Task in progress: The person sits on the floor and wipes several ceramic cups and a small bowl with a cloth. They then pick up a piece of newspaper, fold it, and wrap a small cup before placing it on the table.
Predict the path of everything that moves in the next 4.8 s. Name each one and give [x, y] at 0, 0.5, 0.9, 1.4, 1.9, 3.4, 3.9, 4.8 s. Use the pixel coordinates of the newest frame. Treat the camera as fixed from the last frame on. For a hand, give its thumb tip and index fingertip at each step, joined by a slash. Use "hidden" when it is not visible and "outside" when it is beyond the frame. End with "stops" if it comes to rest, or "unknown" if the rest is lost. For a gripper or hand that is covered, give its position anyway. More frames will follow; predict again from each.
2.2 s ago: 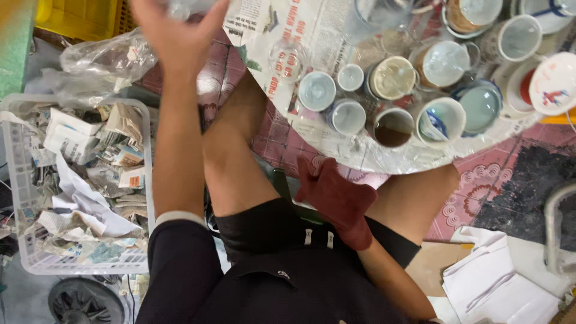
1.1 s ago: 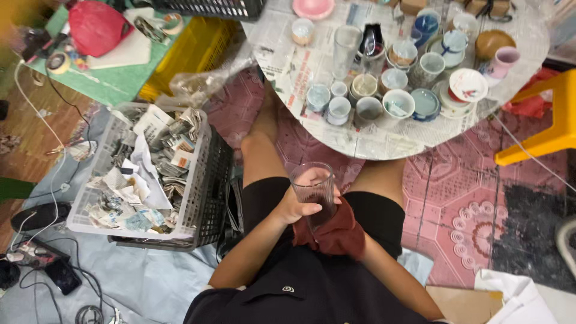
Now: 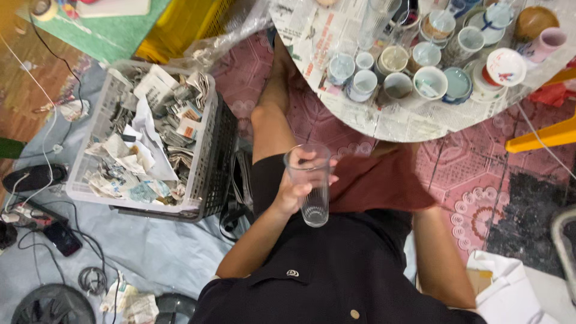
tall clear ribbed glass: [311, 184] [325, 191] [319, 197] [328, 170] [356, 168] [342, 157] [319, 160] hidden
dark red cloth: [378, 183] [322, 221] [337, 219] [357, 208] [350, 209] [378, 197] [352, 208] [329, 182]
left hand: [311, 188]/[311, 154] [335, 204]/[336, 174] [323, 219]/[338, 193] [334, 195]/[364, 185] [333, 182]/[337, 131] [340, 148]/[344, 132] [298, 142]/[314, 125] [341, 166]/[354, 161]
right hand: [351, 192]/[343, 169] [360, 222]/[343, 203] [328, 224]/[315, 217] [339, 195]/[331, 186] [334, 182]/[335, 163] [338, 181]/[336, 157] [319, 193]/[320, 164] [338, 186]/[347, 143]

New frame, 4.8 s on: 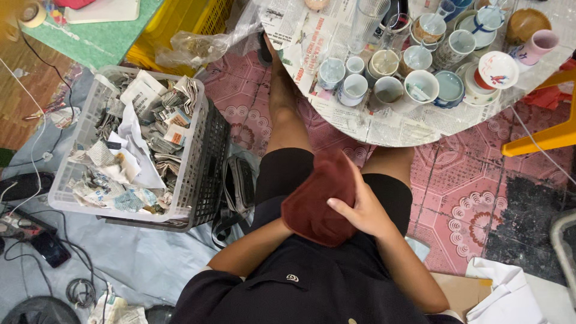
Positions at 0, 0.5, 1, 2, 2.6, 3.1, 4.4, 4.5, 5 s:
tall clear ribbed glass: hidden hidden [309, 200] [335, 201] [363, 198] [368, 195] [358, 209] [354, 204] [350, 206]
dark red cloth: [322, 200] [332, 208] [319, 224] [331, 235] [341, 228] [343, 220] [349, 237] [348, 232] [334, 213]
left hand: [334, 183]/[348, 178] [301, 170]/[310, 169] [309, 198]/[330, 183] [341, 226]/[348, 190] [340, 223]/[346, 202] [347, 227]/[346, 195] [354, 240]/[368, 209] [353, 235]/[364, 203] [348, 230]/[346, 196]
right hand: [331, 204]/[340, 160] [332, 215]/[328, 178] [317, 241]/[304, 210] [341, 211]/[333, 176] [369, 200]/[366, 174] [367, 194]/[375, 171] [358, 224]/[343, 206] [352, 212]/[341, 190] [340, 222]/[342, 189]

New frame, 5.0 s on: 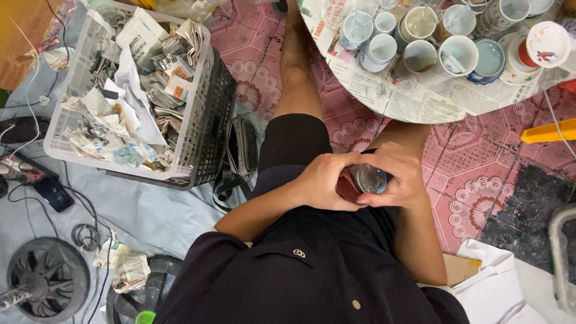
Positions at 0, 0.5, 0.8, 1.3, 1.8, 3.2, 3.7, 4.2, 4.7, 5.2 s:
tall clear ribbed glass: [366, 180] [355, 172] [329, 147] [342, 148] [330, 144] [326, 153] [306, 147] [299, 147] [307, 179] [286, 151]
dark red cloth: [347, 185] [351, 190] [336, 178] [342, 177] [328, 166] [336, 176] [320, 176] [340, 166] [339, 187] [323, 172]
left hand: [361, 205]/[363, 168] [354, 193]/[359, 155] [322, 161]/[332, 145] [335, 176]/[343, 155] [329, 197]/[325, 155] [313, 192]/[333, 177] [310, 173]/[311, 153] [267, 139]/[273, 125] [283, 205]/[281, 179] [266, 131]/[269, 115]
right hand: [354, 196]/[360, 161] [342, 209]/[340, 172] [357, 186]/[357, 173] [361, 183]/[356, 146] [338, 186]/[336, 155] [336, 174]/[313, 152] [321, 191]/[311, 157] [322, 164]/[321, 135] [311, 176]/[304, 155] [319, 161]/[318, 143]

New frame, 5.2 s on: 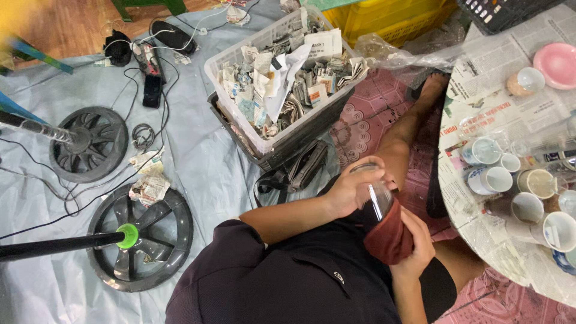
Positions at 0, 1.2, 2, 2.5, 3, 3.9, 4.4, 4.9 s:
tall clear ribbed glass: [375, 198] [373, 219] [374, 208] [344, 241] [372, 207] [379, 229] [356, 209] [463, 100]
dark red cloth: [389, 237] [394, 252] [402, 244] [396, 265] [388, 243] [397, 251] [421, 239] [401, 238]
left hand: [379, 172]/[387, 164] [379, 214]/[389, 197] [375, 179]/[383, 172] [344, 252]/[369, 249] [392, 178]/[394, 160] [391, 219]/[413, 200] [370, 196]/[396, 198] [518, 97]/[517, 69]
right hand: [391, 226]/[405, 213] [379, 228]/[383, 217] [405, 223]/[412, 217] [368, 239]/[372, 229] [379, 224]/[392, 213] [385, 224]/[381, 212] [418, 226]/[420, 212] [406, 237]/[407, 227]

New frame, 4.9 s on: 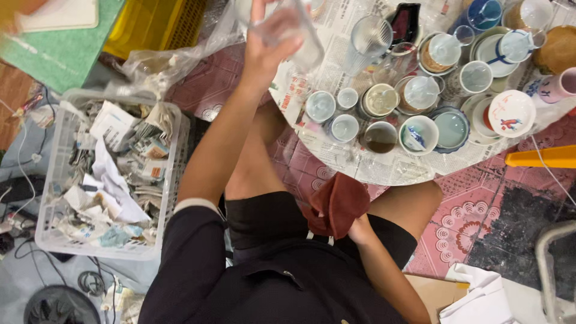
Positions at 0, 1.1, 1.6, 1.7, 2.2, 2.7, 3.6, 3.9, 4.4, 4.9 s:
tall clear ribbed glass: [286, 31] [332, 36] [327, 29] [328, 32] [353, 38] stops
dark red cloth: [337, 205] [323, 194] [321, 192] [317, 192] [313, 192] [335, 195] [335, 208] [336, 204] [346, 202] [337, 205]
small tan and white ceramic cup: outside outside outside outside outside [257, 148] [331, 202] [330, 203] [342, 210] [334, 200]
left hand: [302, 47]/[281, 5] [337, 46]/[334, 2] [333, 43]/outside [325, 44]/outside [302, 18]/[300, 14] [237, 127]/[247, 129] [326, 198]/[332, 193] [331, 199]/[336, 192] [336, 202]/[340, 189] [334, 196]/[338, 195]
right hand: [339, 204]/[337, 188] [324, 197]/[319, 183] [320, 196]/[317, 180] [315, 195]/[311, 181] [312, 201]/[312, 178] [323, 200]/[336, 175] [339, 217]/[339, 202] [344, 208]/[337, 197] [357, 201]/[350, 189] [349, 207]/[338, 198]

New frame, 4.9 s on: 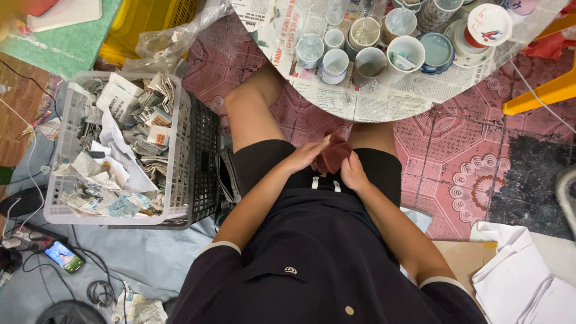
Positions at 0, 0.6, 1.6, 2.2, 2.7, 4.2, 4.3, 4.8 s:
dark red cloth: [332, 155] [338, 149] [339, 150] [339, 149] [328, 154] [348, 143] [351, 140] [341, 150]
left hand: [327, 141]/[332, 147] [327, 138]/[335, 135] [326, 138]/[331, 137] [326, 155]/[329, 128] [323, 137]/[332, 146] [312, 137]/[323, 126] [310, 141]/[320, 126] [329, 166]/[328, 128]
right hand: [344, 155]/[332, 148] [344, 150]/[338, 141] [347, 147]/[339, 140] [346, 149]/[340, 142] [334, 156]/[330, 147] [360, 134]/[347, 128] [363, 135]/[343, 129] [340, 152]/[333, 142]

